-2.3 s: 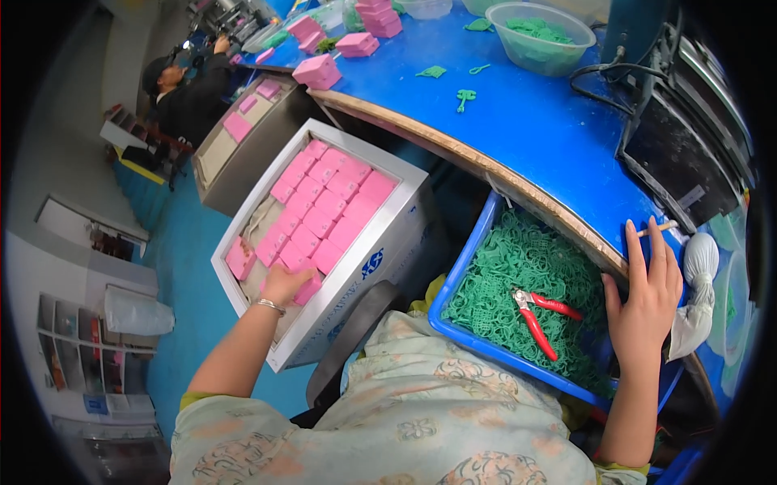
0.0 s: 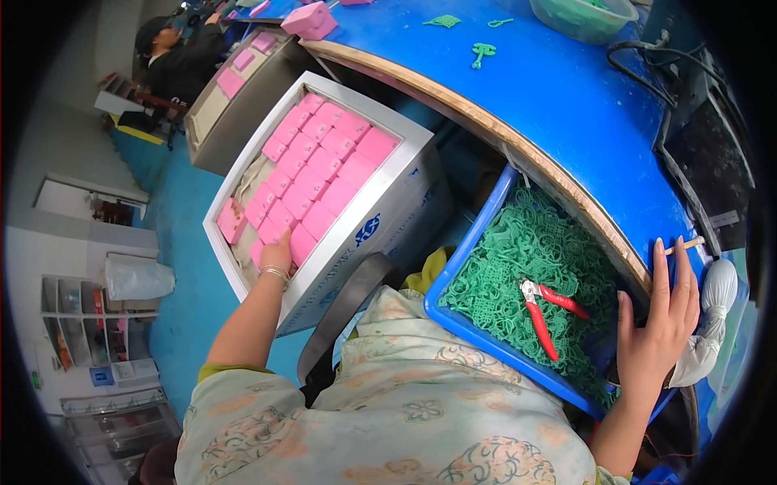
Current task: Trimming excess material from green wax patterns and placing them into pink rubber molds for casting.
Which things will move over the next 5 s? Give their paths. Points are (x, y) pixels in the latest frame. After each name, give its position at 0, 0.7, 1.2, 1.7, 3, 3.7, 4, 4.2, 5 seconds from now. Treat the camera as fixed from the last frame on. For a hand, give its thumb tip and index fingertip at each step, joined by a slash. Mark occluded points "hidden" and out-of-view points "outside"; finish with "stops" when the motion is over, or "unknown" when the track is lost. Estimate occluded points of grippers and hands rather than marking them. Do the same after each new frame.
left hand: (288, 226)/(291, 256) (285, 269)/(284, 274) (276, 289)/(278, 284) (275, 294)/(279, 292) (280, 253)/(241, 229) (272, 259)/(234, 240) (280, 267)/(239, 245) (281, 269)/(240, 242) (280, 294)/(276, 293)

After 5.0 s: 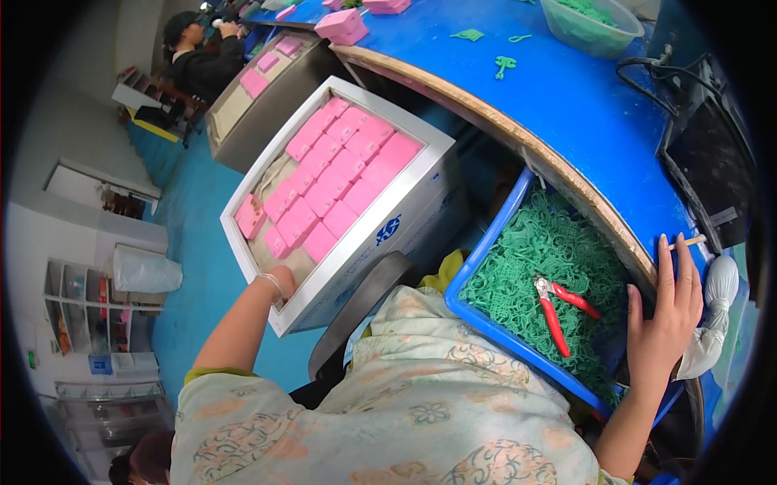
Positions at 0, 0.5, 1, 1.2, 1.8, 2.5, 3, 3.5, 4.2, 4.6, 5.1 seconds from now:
clear plastic sheet: hidden hidden hidden hidden (584, 302) (626, 220) stops
pink rubber mold: hidden hidden hidden hidden (621, 235) (301, 242) (301, 263) hidden hidden hidden (304, 268)
pink rubber mold with yellow cavity: (376, 130) (376, 130) (376, 130) (376, 130) (376, 130) (376, 130) (376, 130) (376, 130) (358, 123) (360, 121) (489, 299)
left hand: (295, 291)/(290, 290) (357, 181)/(335, 154) (353, 178)/(328, 158) (355, 173)/(331, 153) (596, 269)/(634, 170) (313, 261)/(296, 220) (312, 274)/(293, 266) (359, 169)/(336, 150) (351, 115)/(343, 116) (361, 121)/(345, 113) (485, 234)/(503, 257)
right hand: (647, 292)/(668, 239) (667, 297)/(693, 262) unknown

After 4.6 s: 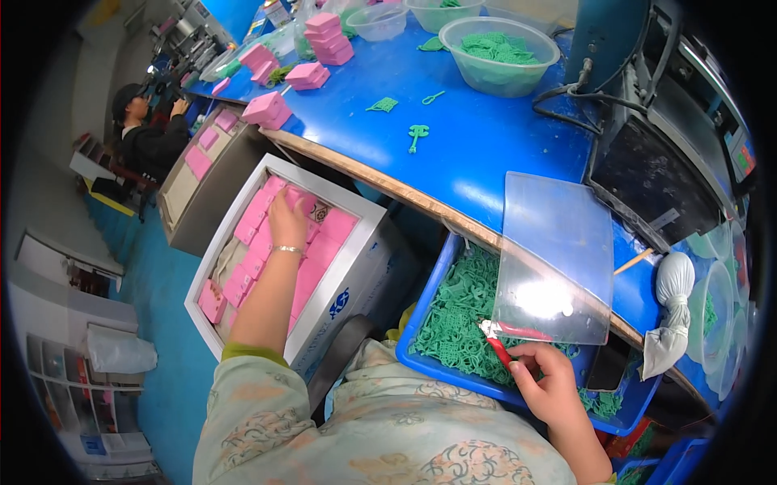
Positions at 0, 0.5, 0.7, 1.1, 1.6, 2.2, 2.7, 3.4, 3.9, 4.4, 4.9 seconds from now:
pink rubber mold with yellow cavity: (299, 200) (430, 368) (475, 429) (473, 421) (470, 399) (479, 413) (504, 409) (506, 451) (468, 402) (477, 404) (479, 405)
pink mold insert with yellow tip: hidden hidden hidden (491, 434) (495, 419) (620, 341) (637, 331) stops
green wax ring pattern: hidden hidden hidden hidden hidden hidden hidden hidden (469, 370) (476, 387) (484, 403)
left hand: (301, 198)/(284, 191) (421, 304)/(442, 321) (463, 386)/(480, 363) (491, 455)/(506, 397) (476, 410)/(497, 377) (457, 399)/(499, 366) (489, 417)/(516, 376) (483, 470)/(518, 411) (433, 333)/(486, 374) (460, 334)/(501, 357) (457, 342)/(509, 374)
right hand: (513, 367)/(514, 357) (451, 426)/(478, 407) (444, 439)/(481, 420) (493, 407)/(488, 413) (521, 396)/(498, 423) (624, 346)/(599, 348) (516, 409)/(536, 393) (519, 440)/(514, 426) (454, 457)/(461, 444) (472, 427)/(479, 411) (509, 390)/(499, 395)

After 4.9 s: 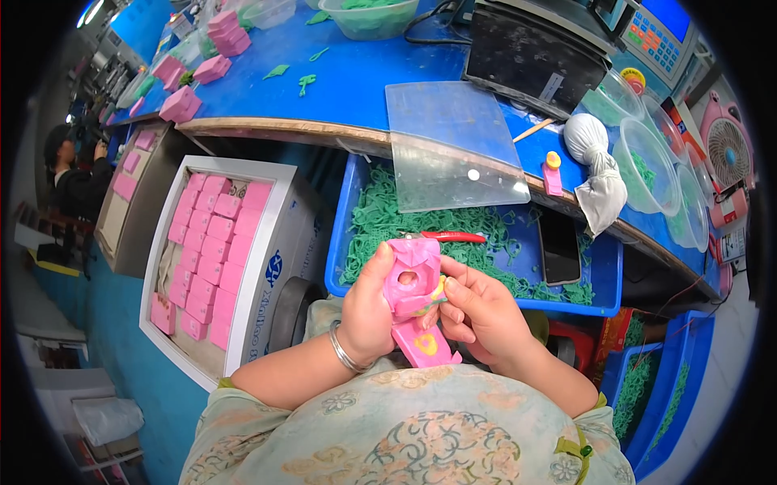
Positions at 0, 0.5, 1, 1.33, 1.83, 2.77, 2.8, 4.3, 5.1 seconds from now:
pink rubber mold with yellow cavity: (415, 291) (415, 291) (433, 285) (428, 282) (442, 295) (442, 297) (441, 297) (453, 333) (448, 333)
green wax ring pattern: (427, 301) (417, 295) (423, 300) (428, 303) (436, 309) (445, 305) (445, 304) (459, 308) (472, 316)
left hand: (374, 239)/(442, 265) (385, 238)/(438, 271) (455, 305)/(428, 265) (452, 299)/(424, 262) (427, 274)/(446, 256) (419, 275)/(446, 256) (420, 275)/(446, 255) (453, 310)/(460, 302) (447, 323)/(479, 298)
right hand: (448, 280)/(440, 288) (443, 291)/(449, 278) (442, 302)/(454, 291) (429, 324)/(439, 314) (451, 326)/(449, 303) (463, 316)/(461, 300) (462, 316)/(460, 300) (465, 291)/(460, 309) (473, 319)/(483, 309)

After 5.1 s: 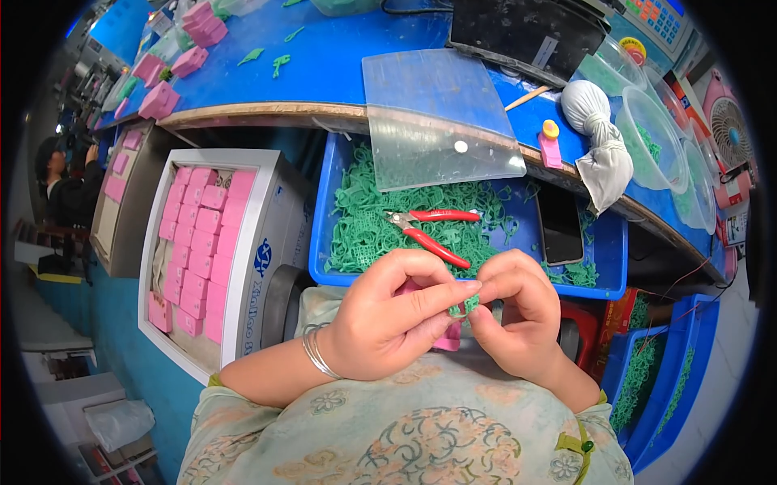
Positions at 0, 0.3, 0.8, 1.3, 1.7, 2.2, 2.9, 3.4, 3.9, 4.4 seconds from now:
pink rubber mold with yellow cavity: (437, 325) (437, 325) (438, 323) (437, 324) (436, 323) (434, 311) (431, 308) (429, 306) (429, 306) (438, 313)
left hand: (437, 313)/(470, 286) (442, 316)/(472, 287) (453, 320)/(471, 285) (452, 326)/(454, 301) (452, 329)/(456, 307) (450, 332)/(460, 310) (447, 333)/(454, 320) stops
right hand: (466, 308)/(476, 297) (464, 308)/(474, 300) (467, 304)/(477, 298) (459, 311)/(468, 303) (458, 310)/(465, 302) (465, 306)/(465, 291) (462, 305)/(461, 290) (457, 309)/(460, 300) (454, 310)/(457, 301) (461, 311)/(470, 304)

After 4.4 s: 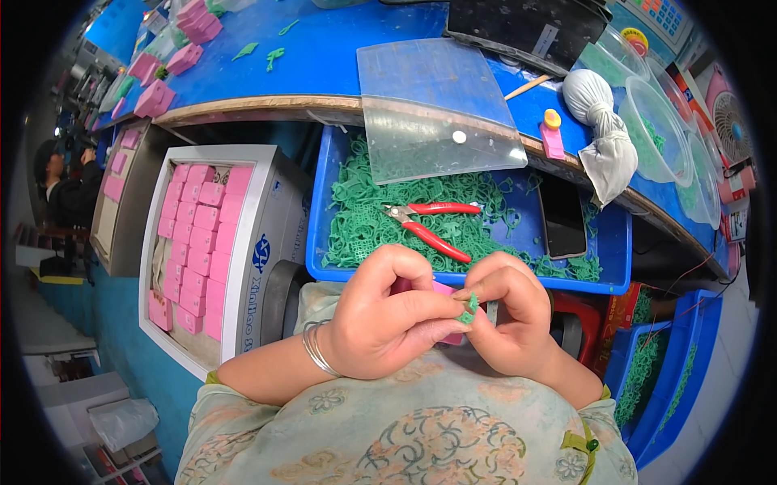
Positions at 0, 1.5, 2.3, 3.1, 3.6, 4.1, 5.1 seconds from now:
pink rubber mold with yellow cavity: (437, 309) (441, 321) (437, 315) (435, 323) (425, 314) (435, 325) (443, 282)
green wax ring pattern: (469, 309) (470, 308) (466, 309) (466, 304) (473, 290) (486, 269) hidden
left hand: (452, 330)/(453, 311) (444, 322)/(456, 307) (451, 327)/(459, 306) (453, 323)/(454, 298) (459, 321)/(448, 282) (458, 327)/(456, 293) (436, 323)/(456, 260)
right hand: (462, 307)/(471, 300) (465, 305)/(472, 290) (461, 306)/(470, 297) (461, 307)/(473, 302) (465, 303)/(480, 298) (489, 276)/(498, 277) (554, 178)/(545, 166)

